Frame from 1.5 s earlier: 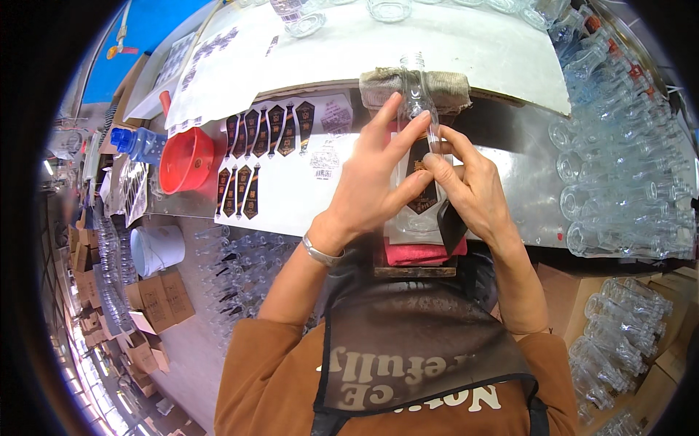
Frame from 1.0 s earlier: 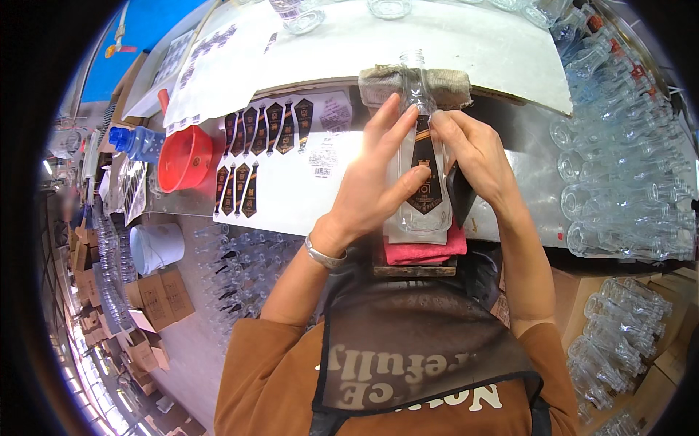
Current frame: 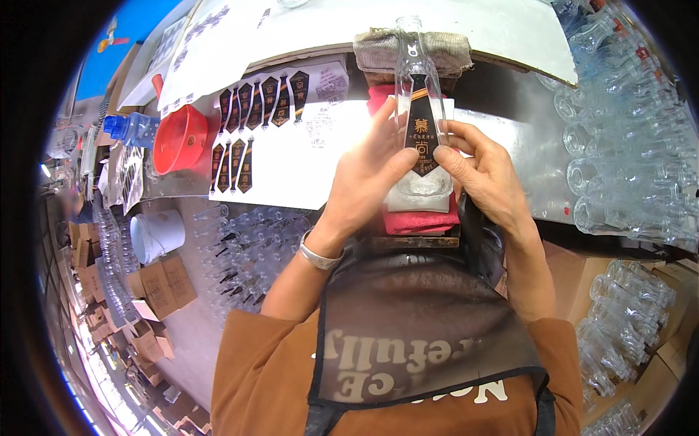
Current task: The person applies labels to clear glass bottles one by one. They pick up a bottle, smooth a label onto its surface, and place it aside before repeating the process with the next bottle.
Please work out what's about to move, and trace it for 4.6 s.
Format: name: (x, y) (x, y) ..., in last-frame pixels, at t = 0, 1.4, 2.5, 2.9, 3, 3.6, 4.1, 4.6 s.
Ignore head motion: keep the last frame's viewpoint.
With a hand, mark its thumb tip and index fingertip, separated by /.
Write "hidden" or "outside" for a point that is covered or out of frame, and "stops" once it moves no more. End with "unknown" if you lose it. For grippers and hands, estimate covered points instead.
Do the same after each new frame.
black squeegee card: (467, 213) (469, 207) (479, 89) (445, 54) (444, 36) (475, 138) (476, 135) (453, 69)
left hand: (413, 152)/(394, 100) (426, 127)/(412, 66) (426, 133)/(413, 75) (430, 137)/(419, 76) (431, 135)/(414, 73) (412, 57)/(420, 89) (417, 66)/(428, 87) (430, 105)/(397, 78)
right hand: (440, 148)/(439, 126) (441, 154)/(439, 128) (494, 70)/(483, 58) (449, 36)/(438, 18) (450, 30)/(439, 10) (448, 72)/(439, 91) (453, 69)/(444, 90) (462, 62)/(449, 38)

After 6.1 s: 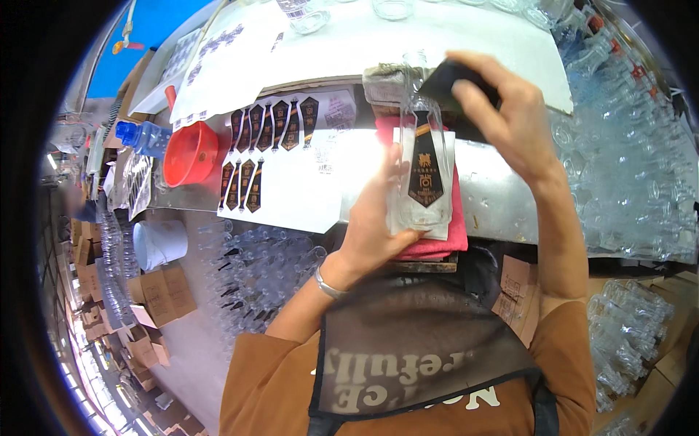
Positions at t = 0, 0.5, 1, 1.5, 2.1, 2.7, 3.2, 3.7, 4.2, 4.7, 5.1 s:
black squeegee card: (450, 84) (412, 178) (422, 121) (431, 68) (434, 242) (477, 249) (493, 249) (508, 249) (516, 248) (494, 251) (483, 262)
black tie-shaped label: (425, 166) (428, 128) (424, 165) (427, 166) (424, 164) (420, 163) (417, 162) (423, 159) stops
clear barcode label: (325, 156) (325, 156) (325, 156) (325, 156) (325, 156) (325, 156) (325, 156) (325, 156) (325, 156) (325, 156) (317, 180)
left hand: (420, 226)/(390, 145) (423, 222)/(388, 145) (417, 226)/(389, 147) (421, 227)/(384, 141) (420, 223)/(388, 146) (427, 216)/(384, 138) (420, 224)/(397, 161) (325, 204)/(292, 174) (290, 228)/(263, 204) (319, 205)/(293, 171) (344, 219)/(325, 184)
right hand: (454, 102)/(444, 74) (438, 183)/(415, 166) (452, 199)/(433, 181) (435, 78)/(424, 57) (457, 244)/(440, 226) (457, 192)/(441, 182) (446, 222)/(453, 185) (499, 202)/(503, 176) (514, 200)/(517, 178) (491, 212)/(494, 187) (470, 227)/(476, 195)

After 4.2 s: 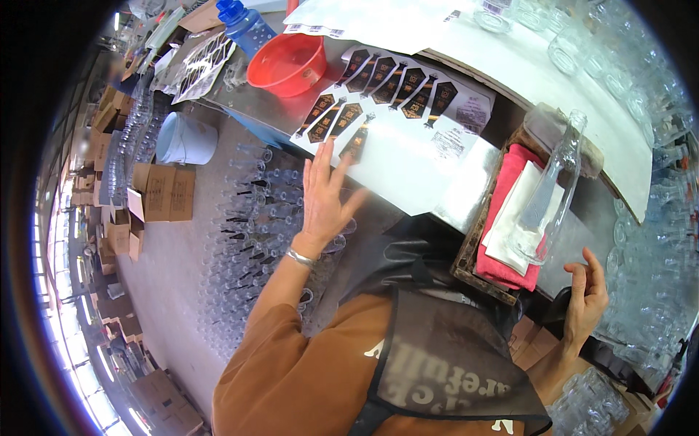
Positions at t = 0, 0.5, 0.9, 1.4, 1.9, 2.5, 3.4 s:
black squeegee card: (560, 305) (547, 300) (536, 305) hidden hidden (528, 271) (533, 265)
clear barcode label: (448, 143) (448, 143) (426, 161) (406, 191) (568, 188) (537, 209) (541, 205)
left hand: (364, 190)/(351, 153) (415, 185)/(410, 140) (428, 209)/(428, 168) (391, 210)/(401, 197) (531, 219)/(554, 203) (531, 226)/(555, 189) (531, 224)/(561, 187)
right hand: (578, 267)/(585, 250) (560, 268)/(569, 249) (540, 272)/(555, 248) (523, 259)/(554, 230) (519, 256)/(552, 229) (547, 221)/(555, 196) (553, 213)/(549, 199)

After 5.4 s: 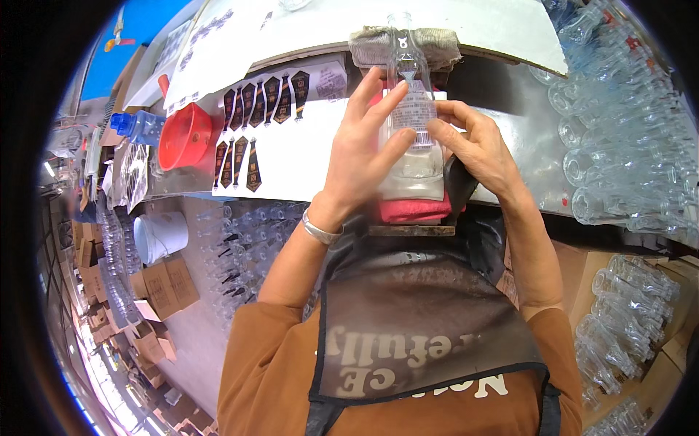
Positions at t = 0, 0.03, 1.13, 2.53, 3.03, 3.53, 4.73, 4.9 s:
clear glass bottle: (411, 114) (411, 114) (411, 111) (424, 111) (411, 116) (410, 101) outside outside
black squeegee card: (459, 183) (460, 183) (450, 197) (429, 45) (445, 193) hidden (483, 140) (502, 83)
clear barcode label: (412, 118) (412, 117) (416, 118) (425, 123) (408, 129) (408, 106) hidden hidden
left hand: (409, 134)/(403, 86) (409, 133)/(403, 86) (410, 144)/(405, 92) (418, 188)/(354, 103) (398, 190)/(378, 122) (405, 186)/(361, 109) unknown
right hand: (430, 125)/(428, 110) (431, 124)/(429, 109) (434, 143)/(433, 103) (439, 58)/(433, 44) (456, 190)/(438, 168) (408, 161)/(397, 152) (500, 132)/(492, 102) (512, 54)/(492, 50)

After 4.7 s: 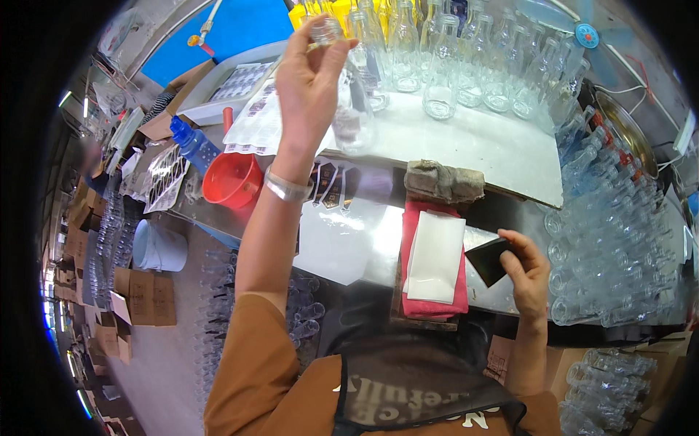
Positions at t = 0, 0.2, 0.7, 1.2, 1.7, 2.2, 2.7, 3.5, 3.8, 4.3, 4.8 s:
clear glass bottle: (347, 98) (356, 94) (360, 113) stops
clear glass bottle: (441, 74) (441, 74) (447, 72) (454, 212) (438, 226) stops
black squeegee card: (489, 261) (511, 219) (470, 66) (501, 211) (453, 311) (492, 313) (504, 311) (478, 281) (464, 279) (460, 280) (465, 302)
black tie-shaped label: (297, 239) (297, 239) (297, 239) (297, 239) (297, 239) (294, 237) (304, 253) (443, 238) stops
left hand: (346, 43)/(328, 21) (354, 45)/(338, 26) (372, 60)/(325, 27) (454, 242)/(445, 191) (434, 254)/(427, 211) (314, 261)/(292, 236) (293, 247)/(302, 251) (439, 236)/(436, 191) (442, 253)/(447, 208) (437, 254)/(444, 209) (437, 272)/(424, 211)
right hand: (502, 256)/(501, 233) (522, 198)/(509, 192) (454, 27)/(464, 22) (497, 155)/(490, 132) (451, 273)/(450, 246) (494, 267)/(487, 253) (506, 269)/(499, 260) (479, 230)/(468, 217) (454, 227)/(455, 219) (450, 232)/(456, 218) (449, 268)/(459, 228)

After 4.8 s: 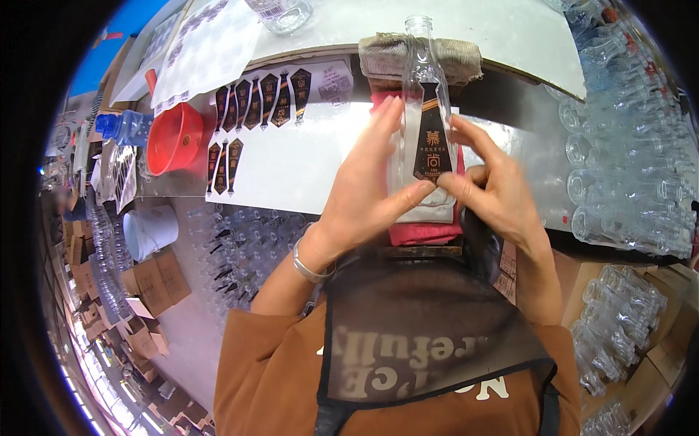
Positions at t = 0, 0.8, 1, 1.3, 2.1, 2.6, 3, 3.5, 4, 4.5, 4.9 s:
black squeegee card: (472, 223) (468, 221) (468, 221) (469, 221) (479, 197) (471, 191) (463, 189) (511, 118) (458, 64) (446, 123) (478, 146)
left hand: (429, 187)/(398, 104) (422, 158)/(404, 110) (421, 160)/(405, 111) (423, 161)/(403, 110) (429, 126)/(425, 74) (424, 126)/(415, 73) (424, 130)/(417, 78) (427, 129)/(398, 68) (430, 132)/(387, 64) (414, 127)/(374, 68) (424, 69)/(406, 84)
right hand: (446, 178)/(453, 121) (445, 163)/(449, 129) (443, 163)/(446, 128) (446, 163)/(448, 131) (458, 132)/(444, 122) (464, 123)/(459, 86) (460, 124)/(442, 83) (519, 84)/(502, 80) (464, 55)/(444, 30) (477, 121)/(457, 102) (469, 78)/(447, 95)

